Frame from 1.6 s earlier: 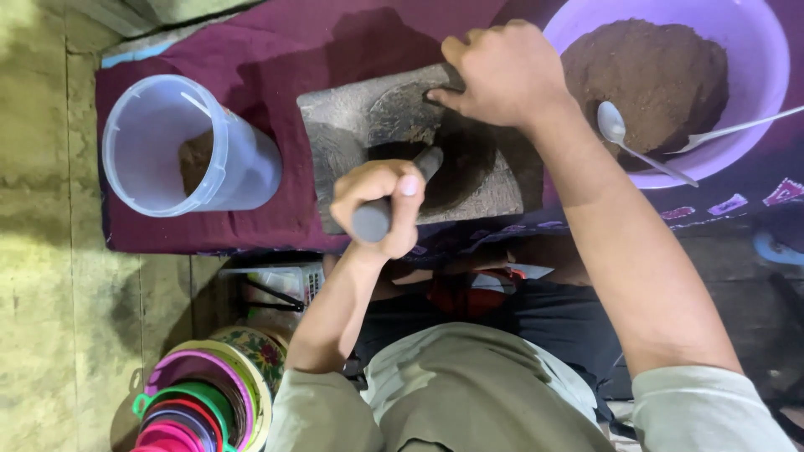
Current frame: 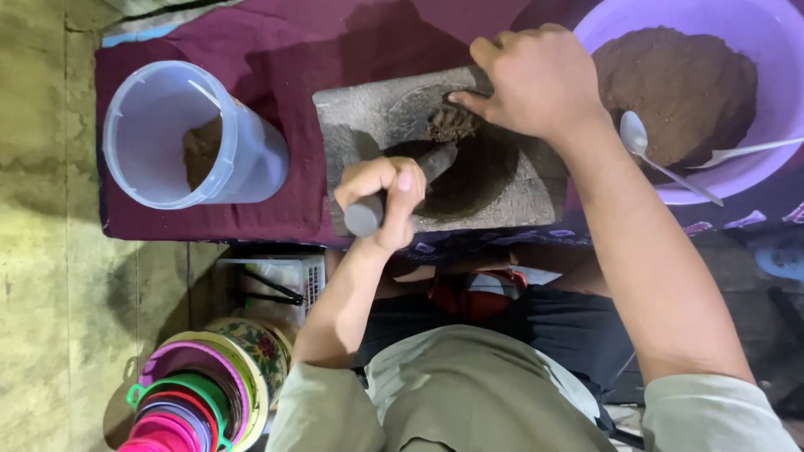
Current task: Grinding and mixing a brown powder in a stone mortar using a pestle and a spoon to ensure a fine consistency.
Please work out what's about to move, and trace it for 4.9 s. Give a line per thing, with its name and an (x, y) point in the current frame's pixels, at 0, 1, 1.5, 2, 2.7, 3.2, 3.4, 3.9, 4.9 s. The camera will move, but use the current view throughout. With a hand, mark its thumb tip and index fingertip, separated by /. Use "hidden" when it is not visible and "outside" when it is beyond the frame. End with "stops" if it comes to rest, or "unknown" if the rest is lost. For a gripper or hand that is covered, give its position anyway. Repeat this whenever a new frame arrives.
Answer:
dark gray pestle: (410, 183) (372, 236) (410, 172) (412, 190) (427, 168) (424, 187) (405, 199) (440, 198) (411, 178)
left hand: (414, 171)/(401, 210) (351, 297)/(353, 317) (423, 167)/(401, 200) (428, 184)/(399, 220) (466, 128)/(436, 170) (445, 167)/(412, 205) (425, 182)/(384, 224) (486, 166)/(449, 199) (424, 149)/(409, 193)
right hand: (455, 99)/(498, 71) (450, 95)/(495, 65) (453, 92)/(495, 62) (449, 102)/(484, 72) (446, 100)/(483, 72) (445, 103)/(483, 75) (445, 104)/(479, 73) (447, 98)/(482, 70) (450, 103)/(468, 82)

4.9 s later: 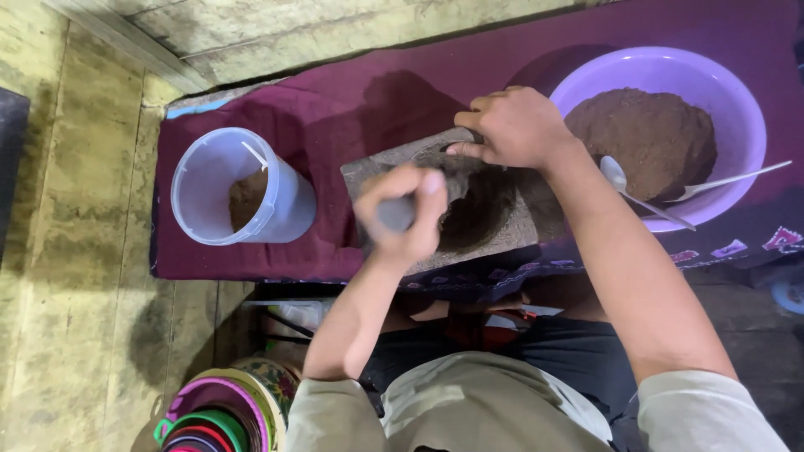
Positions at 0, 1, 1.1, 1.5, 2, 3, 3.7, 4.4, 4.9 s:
dark gray pestle: (425, 198) (435, 223) (438, 220) (441, 217) (437, 212) (434, 197) (424, 193) (428, 153) (450, 173)
rectangular stone mortar: (452, 200) (455, 199) (453, 201) (450, 200) (449, 202) (449, 198) (446, 196) (441, 211) (442, 187)
left hand: (434, 176)/(423, 210) (427, 210)/(415, 235) (430, 214)/(423, 241) (471, 184)/(451, 214) (436, 184)/(429, 224) (446, 160)/(435, 200) (434, 158)/(425, 206) (452, 140)/(427, 149) (416, 132)/(407, 136)
right hand: (455, 149)/(470, 132) (447, 156)/(473, 130) (447, 155)/(476, 130) (449, 152)/(476, 128) (450, 158)/(477, 129) (451, 155)/(480, 128) (457, 151)/(475, 128) (455, 113)/(440, 99) (430, 127)/(443, 152)

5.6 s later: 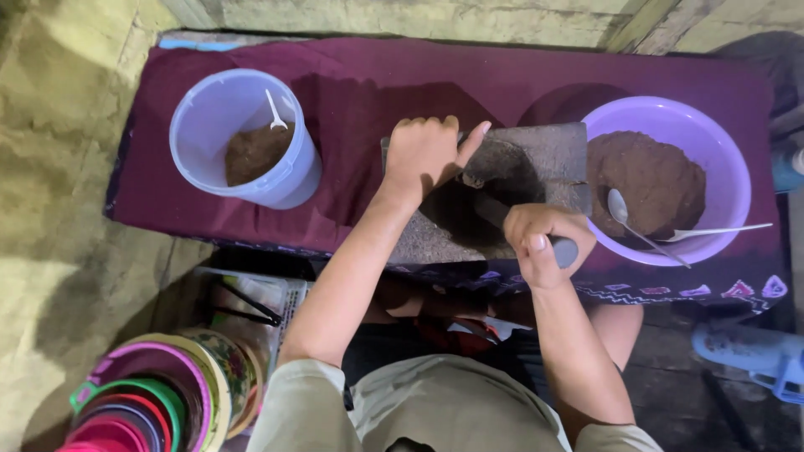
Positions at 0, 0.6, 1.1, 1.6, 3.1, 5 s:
dark gray pestle: (518, 226) (503, 198) (511, 221) (569, 249) (493, 214) (513, 227)
left hand: (488, 134)/(446, 142) (483, 135)/(442, 140) (487, 134)/(444, 140) (492, 144)/(438, 149) (492, 150)/(443, 145) (488, 154)/(448, 142)
right hand: (528, 227)/(520, 250) (506, 180)/(510, 208) (530, 214)/(531, 244) (608, 287)/(625, 306) (501, 196)/(521, 224) (528, 213)/(535, 246)

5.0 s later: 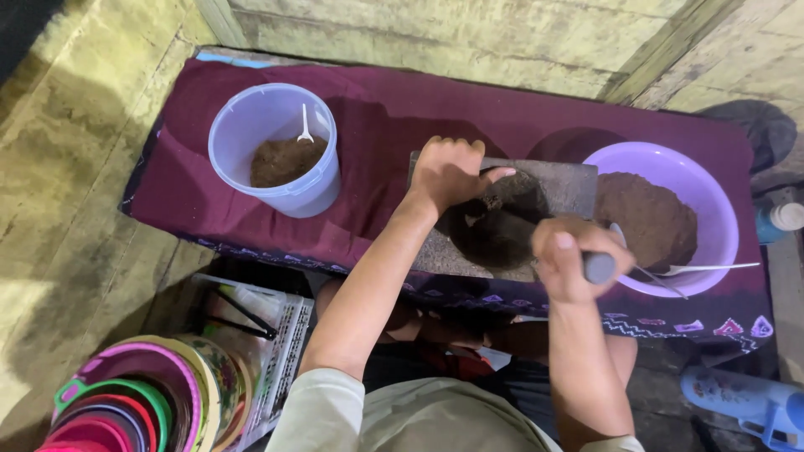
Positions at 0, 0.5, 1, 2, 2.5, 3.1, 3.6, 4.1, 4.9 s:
dark gray pestle: (536, 240) (512, 230) (527, 240) (530, 234) (551, 255) (517, 220) (525, 247) (534, 228) (521, 247)
right hand: (551, 227)/(555, 258) (511, 206)/(526, 241) (551, 229)/(553, 265) (550, 210)/(554, 241) (588, 267)/(590, 284) (522, 192)/(536, 226) (536, 224)/(547, 261) (567, 223)/(584, 245) (521, 224)/(532, 260)

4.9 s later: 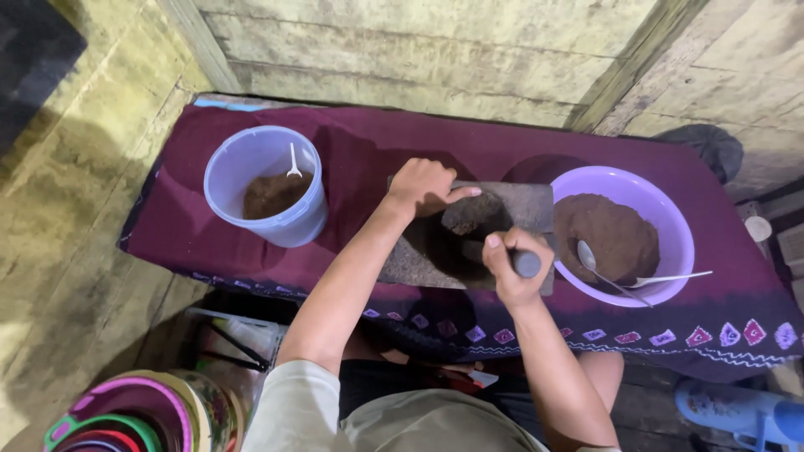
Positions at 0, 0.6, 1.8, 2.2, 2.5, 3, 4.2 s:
dark gray pestle: (492, 255) (487, 237) (487, 262) (492, 283) (500, 295) (498, 261) (488, 254)
rectangular stone mortar: (469, 235) (469, 232) (471, 251) stops
left hand: (480, 195)/(445, 189) (475, 192)/(444, 188) (480, 206)/(439, 200) stops
right hand: (491, 234)/(503, 266) (483, 218)/(497, 236) (494, 243)/(510, 267) (508, 274)/(517, 299) (537, 300)/(540, 323) (510, 243)/(519, 262) (518, 242)/(532, 267)

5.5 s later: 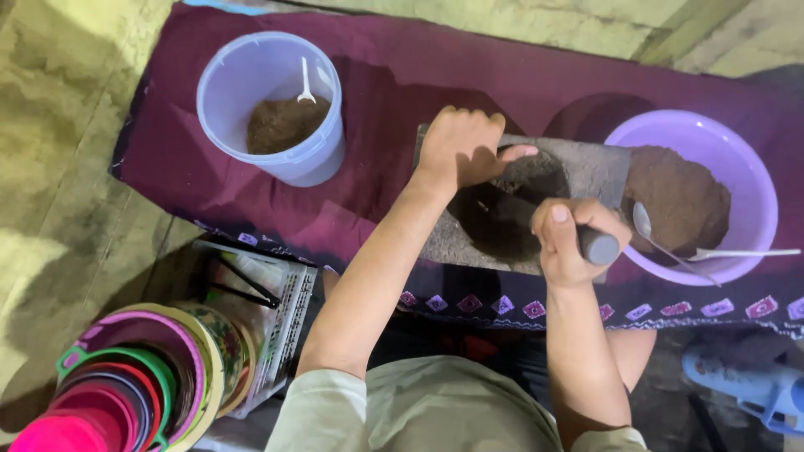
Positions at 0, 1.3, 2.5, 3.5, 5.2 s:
dark gray pestle: (545, 225) (544, 217) (553, 206) (611, 222) (541, 223)
right hand: (556, 201)/(563, 240) (549, 184)/(561, 223) (563, 175)/(566, 216) (639, 216)/(635, 251) (544, 194)/(554, 240)

